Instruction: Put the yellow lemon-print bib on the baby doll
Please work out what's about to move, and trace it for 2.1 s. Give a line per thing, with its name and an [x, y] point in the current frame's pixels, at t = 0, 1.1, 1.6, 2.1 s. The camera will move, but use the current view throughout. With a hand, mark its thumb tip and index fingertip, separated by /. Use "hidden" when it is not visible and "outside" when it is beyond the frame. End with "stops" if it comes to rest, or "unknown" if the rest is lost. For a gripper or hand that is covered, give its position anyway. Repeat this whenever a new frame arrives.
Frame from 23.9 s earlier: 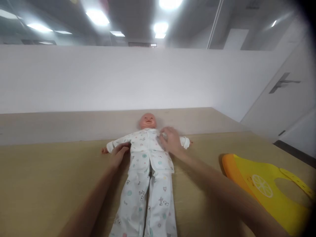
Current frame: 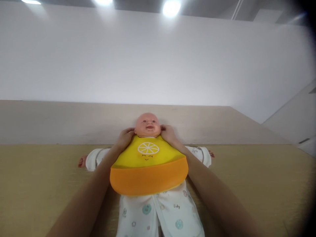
baby doll in white pajamas: [152, 197] [152, 200] [154, 199] [152, 190]
left hand: [136, 132]/[140, 132] [137, 128]/[141, 130] [137, 130]/[139, 134] [132, 134]/[133, 131]

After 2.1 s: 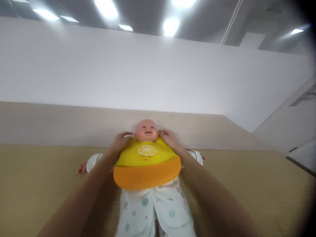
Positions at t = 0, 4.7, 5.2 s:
baby doll in white pajamas: [150, 192] [147, 176] [150, 184]
left hand: [133, 138]/[133, 135] [90, 158]/[89, 153] [98, 150]/[99, 149]

